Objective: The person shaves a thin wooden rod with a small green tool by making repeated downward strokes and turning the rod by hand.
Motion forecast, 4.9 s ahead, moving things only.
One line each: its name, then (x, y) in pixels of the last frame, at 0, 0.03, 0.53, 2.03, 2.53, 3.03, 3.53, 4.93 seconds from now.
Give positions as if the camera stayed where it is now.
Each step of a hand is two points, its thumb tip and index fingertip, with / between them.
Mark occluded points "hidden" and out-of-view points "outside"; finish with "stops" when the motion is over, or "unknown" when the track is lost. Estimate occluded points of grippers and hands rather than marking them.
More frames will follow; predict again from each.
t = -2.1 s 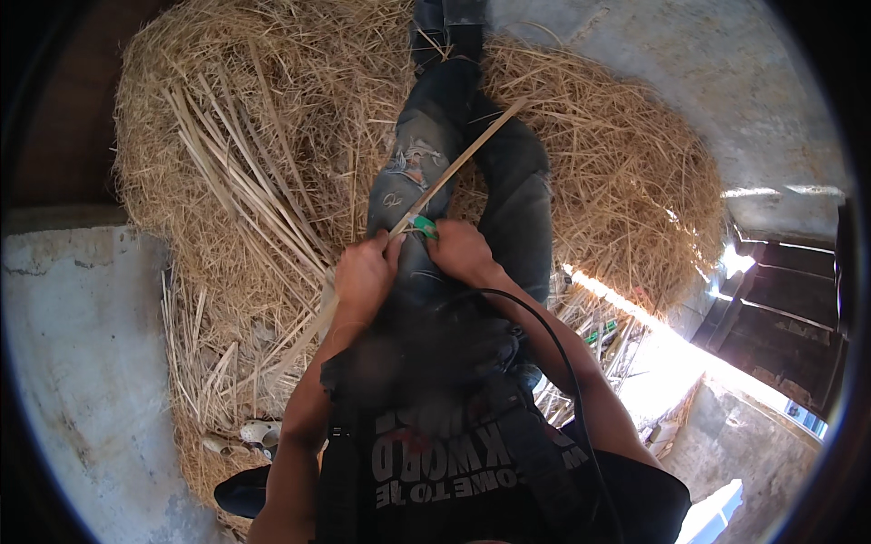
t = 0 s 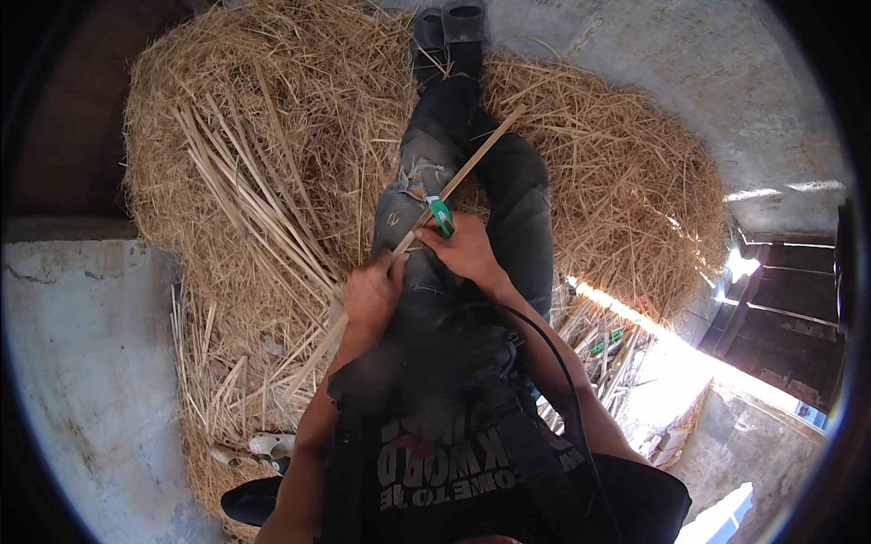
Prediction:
small green utility knife: (441, 215) (441, 214) (438, 241) (443, 226) (448, 202) (457, 221) (450, 218) (598, 140)
left hand: (404, 258)/(389, 265) (403, 258)/(388, 265) (403, 257)/(388, 265) (394, 276)/(387, 262) (391, 270)/(385, 254) (408, 268)/(402, 255) (409, 273)/(402, 261) (361, 323)/(364, 306)
right hand: (422, 234)/(430, 235) (422, 234)/(429, 235) (424, 247)/(435, 241) (449, 235)/(459, 220) (446, 200)/(460, 195) (461, 237)/(467, 227) (460, 229)/(467, 222) (590, 154)/(593, 166)

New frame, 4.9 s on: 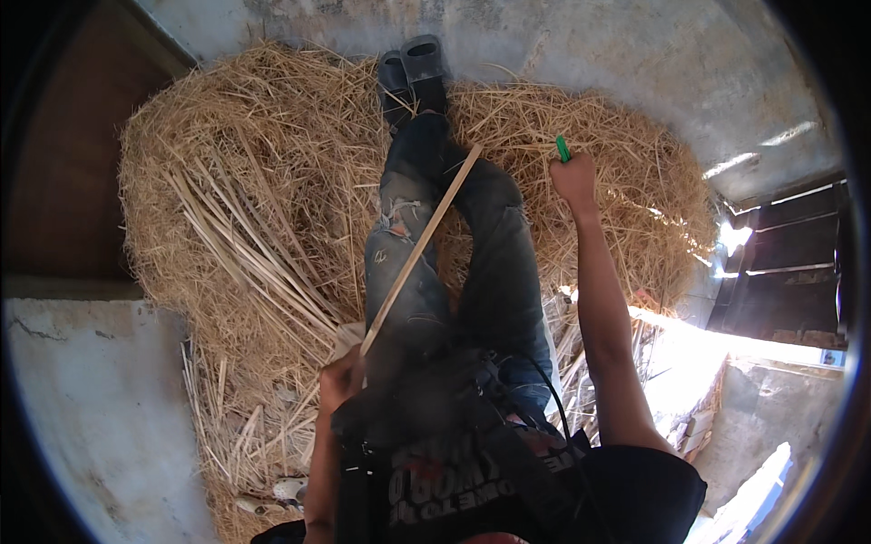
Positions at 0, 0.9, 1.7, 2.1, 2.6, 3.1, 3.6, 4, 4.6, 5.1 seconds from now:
thin flat wooden strip: (412, 258) (405, 248) (398, 284) (398, 287) (403, 280) (418, 261) stops
small green utility knife: (562, 150) (475, 208) (479, 209) (461, 225) (437, 250) (413, 280) (413, 283) (430, 267) stops
left hand: (364, 358)/(365, 342) (356, 334)/(364, 340) (334, 361)/(336, 369) (337, 360)/(337, 370) (349, 354)/(346, 362) (381, 314)/(375, 323) (385, 309)/(377, 324) (390, 314)/(376, 326) (387, 310)/(378, 321) (389, 308)/(379, 320)
right hand: (556, 165)/(562, 176) (455, 216)/(462, 218) (478, 209)/(480, 217) (459, 226)/(466, 241) (434, 256)/(445, 274) (411, 285)/(420, 295) (414, 281)/(438, 306) (410, 283)/(417, 285) (424, 285)/(429, 283) (436, 271)/(449, 268)

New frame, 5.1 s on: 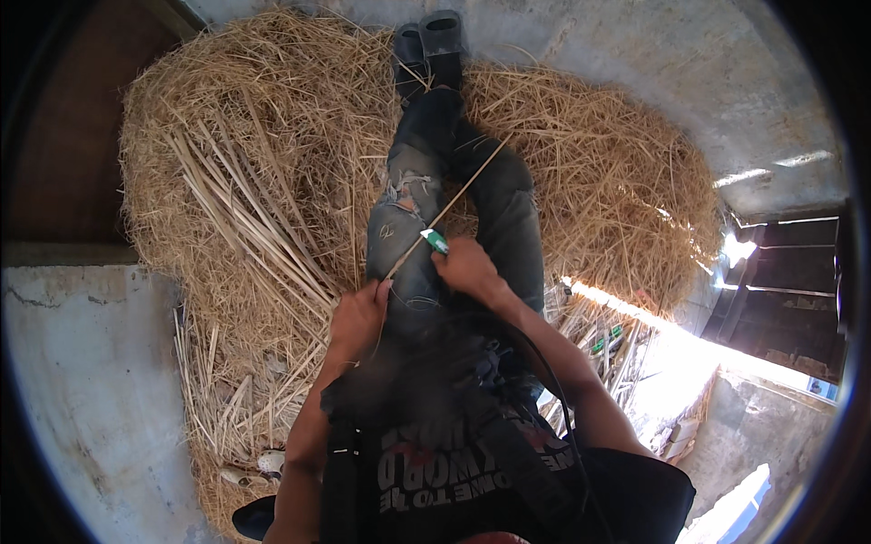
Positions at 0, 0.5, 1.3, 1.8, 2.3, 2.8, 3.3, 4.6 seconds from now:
small green utility knife: (437, 242) (424, 253) (453, 213) (448, 218) (423, 255) (425, 258) (426, 240) (434, 244)
right hand: (438, 249)/(451, 248) (429, 258)/(439, 259) (448, 230)/(460, 232) (446, 235)/(456, 234) (428, 264)/(439, 262) (424, 273)/(435, 278) (404, 255)/(419, 258) (433, 257)/(446, 259)

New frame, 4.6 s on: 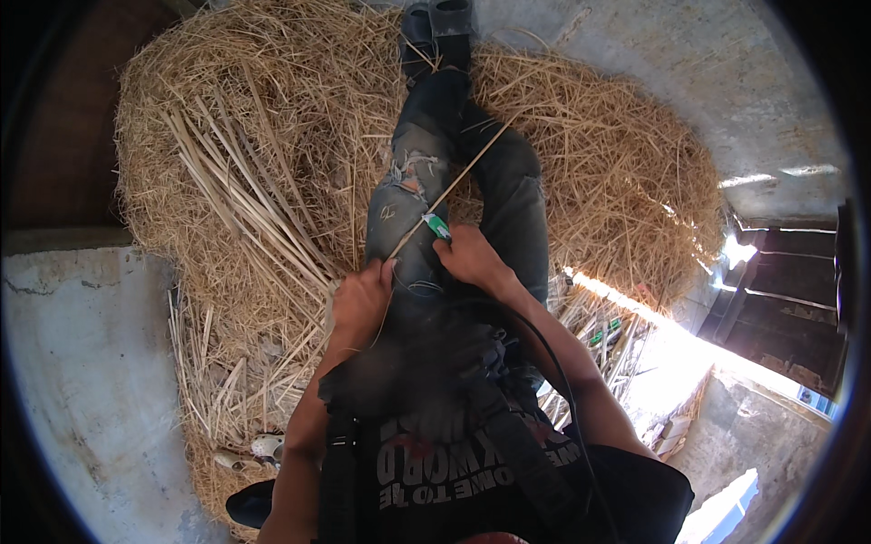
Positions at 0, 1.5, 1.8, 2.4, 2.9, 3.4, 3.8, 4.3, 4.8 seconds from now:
small green utility knife: (438, 227) (428, 240) (426, 242) (430, 221) (458, 218) (464, 200) (429, 245) (439, 236) (437, 223)
right hand: (437, 241)/(449, 244) (427, 259)/(436, 270) (424, 258)/(434, 263) (411, 241)/(425, 244) (451, 232)/(466, 234) (461, 215)/(472, 218) (431, 257)/(442, 258) (437, 252)/(450, 246) (451, 238)/(458, 239)

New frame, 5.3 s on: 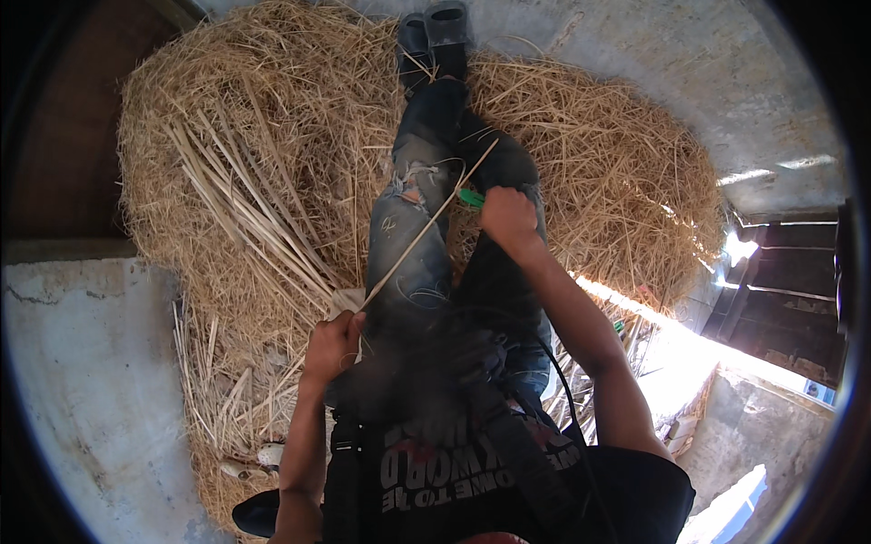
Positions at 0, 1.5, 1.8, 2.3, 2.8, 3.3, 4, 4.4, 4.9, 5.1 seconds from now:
thin flat wooden strip: (404, 254) (401, 255) (399, 257) (405, 251) (411, 243) (419, 230) (428, 222) (426, 222) (430, 222) (430, 228)
small green utility knife: (471, 199) (515, 168) (491, 173) (489, 168) (471, 186) (465, 185) (422, 243) (441, 215) (441, 223) (440, 229)
left hand: (360, 315)/(352, 329) (333, 327)/(327, 338) (333, 326)/(325, 338) (340, 322)/(332, 336) (351, 316)/(344, 332) (370, 300)/(364, 314) (385, 278)/(375, 295) stops
right hand: (491, 206)/(494, 207) (518, 172)/(522, 182) (496, 178)/(501, 190) (485, 179)/(494, 190) (471, 197)/(481, 209) (471, 192)/(477, 205) (437, 239)/(445, 246) (445, 225)/(455, 236) stops

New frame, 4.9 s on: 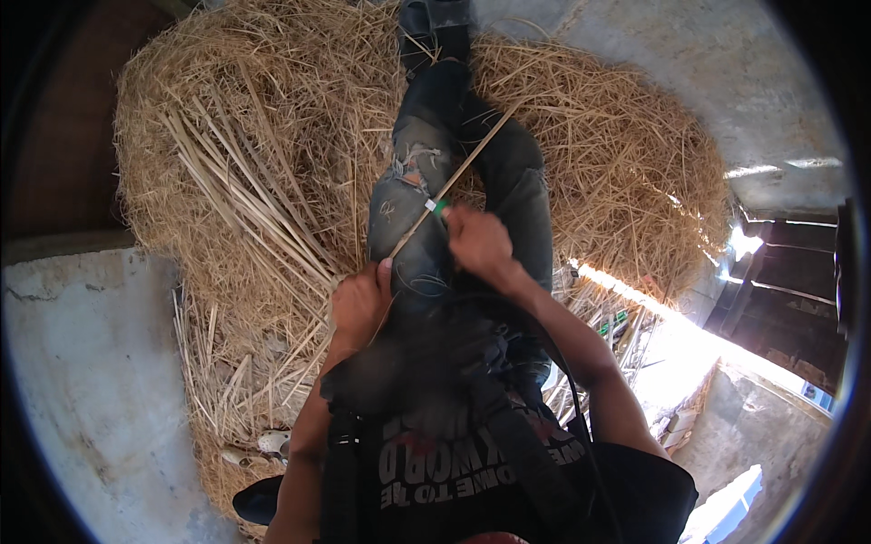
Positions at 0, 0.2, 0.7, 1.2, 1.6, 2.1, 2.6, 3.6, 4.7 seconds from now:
small green utility knife: (441, 208) (440, 214) (419, 239) (431, 228) (416, 266) (433, 243) (463, 213) (554, 171) (541, 170)
left hand: (386, 262)/(375, 279) (387, 265)/(376, 280) (386, 261)/(377, 279) (392, 263)/(377, 276) (391, 258)/(379, 275) (385, 253)/(378, 288) (392, 263)/(376, 283) (374, 284)/(360, 301) (366, 292)/(358, 313)
right hand: (449, 213)/(458, 225) (451, 214)/(461, 226) (422, 236)/(430, 252) (413, 240)/(421, 240) (419, 271)/(418, 262) (445, 259)/(447, 241) (475, 236)/(484, 227) (547, 195)/(556, 198) (540, 198)/(546, 199)

